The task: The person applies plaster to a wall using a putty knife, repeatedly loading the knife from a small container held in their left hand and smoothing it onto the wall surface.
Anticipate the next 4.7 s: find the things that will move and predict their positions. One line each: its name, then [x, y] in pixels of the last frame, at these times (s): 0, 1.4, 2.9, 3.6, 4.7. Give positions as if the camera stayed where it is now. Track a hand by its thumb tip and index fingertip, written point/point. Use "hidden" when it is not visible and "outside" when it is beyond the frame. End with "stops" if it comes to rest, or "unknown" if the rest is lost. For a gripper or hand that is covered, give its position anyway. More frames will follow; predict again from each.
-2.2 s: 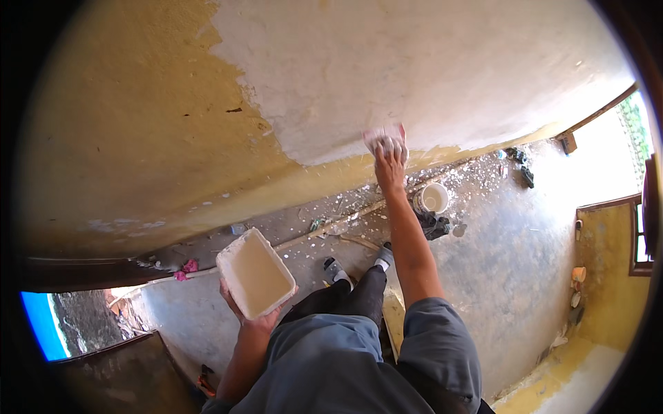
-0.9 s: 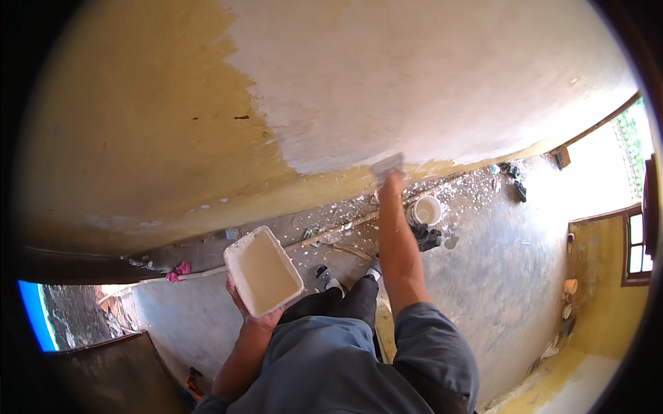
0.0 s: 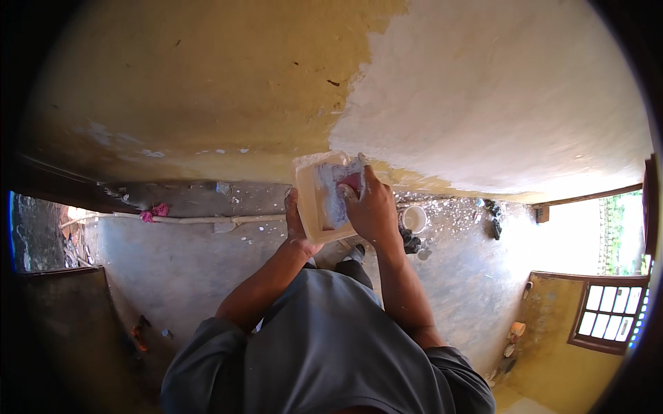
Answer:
white rectangular plastic container: [319, 197] [331, 170] [301, 186] [295, 189] [300, 187]
red plaster-coated putty knife: [338, 190] [460, 129] [450, 51] outside hidden
left hand: [288, 187]/[323, 175] [296, 160]/[326, 147] [264, 181]/[293, 168] [258, 187]/[286, 172] [265, 186]/[296, 170]
right hand: [347, 190]/[360, 160] [480, 146]/[481, 138] [475, 55]/[480, 59] [556, 18]/[548, 20] unknown

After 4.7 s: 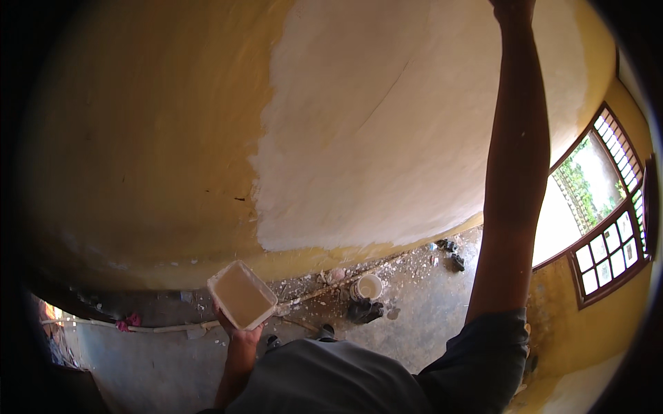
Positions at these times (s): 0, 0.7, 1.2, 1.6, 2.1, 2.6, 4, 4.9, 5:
red plaster-coated putty knife: hidden outside [320, 106] outside [365, 79] hidden [359, 151] [390, 34] outside
right hand: outside outside [358, 54]/[364, 55] [404, 18]/[415, 19] [397, 85]/[401, 86] unknown

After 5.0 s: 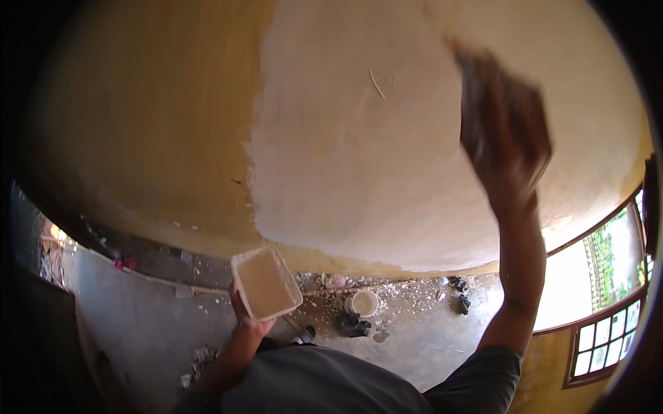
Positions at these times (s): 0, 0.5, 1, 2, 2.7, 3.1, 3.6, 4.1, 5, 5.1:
white rectangular plastic container: [266, 284] [264, 289] [255, 283] [265, 284] [259, 287] [257, 286] stops
red plaster-coated putty knife: [468, 64] [390, 122] [392, 185] hidden [461, 218] [332, 216] [370, 241] [405, 154] [405, 161] [405, 162]
left hand: [235, 279]/[258, 266] [232, 281]/[259, 269] [227, 276]/[252, 266] [233, 276]/[260, 266] [230, 276]/[255, 270] [226, 274]/[253, 268] stops
right hand: [456, 91]/[460, 74] [385, 143]/[381, 125] [389, 218]/[386, 204] unknown

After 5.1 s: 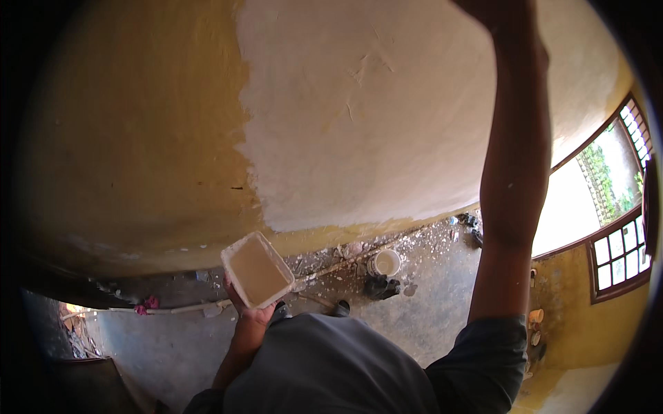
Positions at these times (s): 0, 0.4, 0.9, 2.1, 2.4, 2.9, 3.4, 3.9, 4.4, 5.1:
red plaster-coated putty knife: [348, 75] [350, 79] [350, 155] [351, 99] [411, 162] [331, 141] [312, 51] [362, 153] [371, 203] [375, 189]

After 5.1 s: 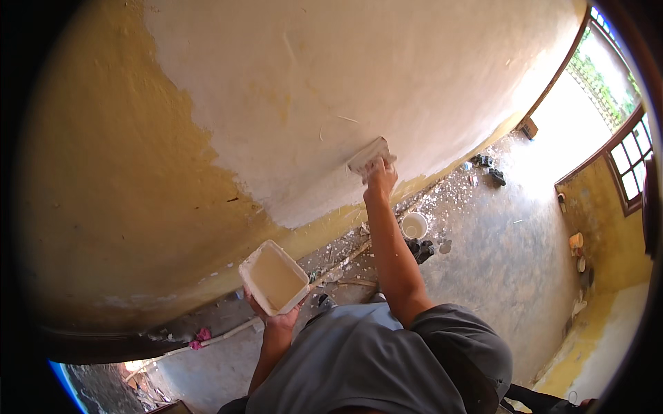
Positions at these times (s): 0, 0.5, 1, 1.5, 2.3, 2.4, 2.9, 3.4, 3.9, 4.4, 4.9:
white rectangular plastic container: [273, 278] [270, 280] [272, 277] [285, 272] [287, 270] [283, 272] [284, 272] [282, 269] [281, 272] [281, 273] [295, 247]
red plaster-coated putty knife: [370, 157] [307, 104] [393, 59] [438, 35] [389, 11] [398, 46] outside [422, 36] [402, 54] outside [303, 233]
left hand: [242, 287]/[264, 264] [239, 287]/[260, 265] [242, 288]/[262, 263] [254, 280]/[274, 257] [256, 278]/[276, 256] [254, 279]/[273, 257] [255, 277]/[276, 256] [252, 280]/[272, 258] [252, 282]/[270, 261] [252, 282]/[272, 259] [263, 250]/[287, 223]
right hand: [375, 161]/[371, 162] [306, 131]/[313, 123] [392, 79]/[398, 61] [442, 38]/[442, 41] [401, 40]/[392, 20] [412, 58]/[407, 41] [379, 22]/[382, 17] [417, 59]/[418, 49] [412, 53]/[412, 55] [367, 12]/outside [309, 221]/[303, 183]

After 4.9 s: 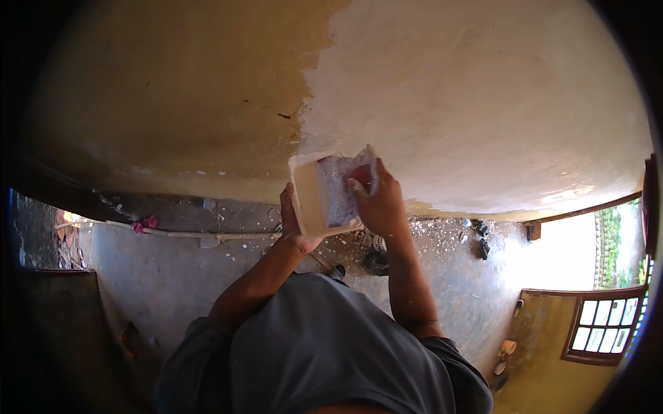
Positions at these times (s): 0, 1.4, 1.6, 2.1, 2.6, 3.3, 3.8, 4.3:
white rectangular plastic container: [321, 195] [330, 187] [327, 187] [325, 189] [328, 190] [327, 188] [328, 188] [337, 204]
red plaster-coated putty knife: [342, 187] [338, 176] [347, 173] [328, 173] [350, 170] [350, 171] [340, 179] [376, 202]
left hand: [291, 178]/[326, 169] [304, 175]/[335, 170] [296, 175]/[328, 167] [300, 176]/[331, 170] [299, 178]/[331, 170] [299, 175]/[332, 167] [300, 174]/[330, 167] [305, 186]/[333, 181]
right hand: [356, 181]/[371, 147] [345, 186]/[346, 172] [353, 176]/[358, 154] [334, 183]/[334, 158] [353, 175]/[358, 157] [351, 172]/[355, 161] [350, 173]/[356, 163] [391, 197]/[393, 189]

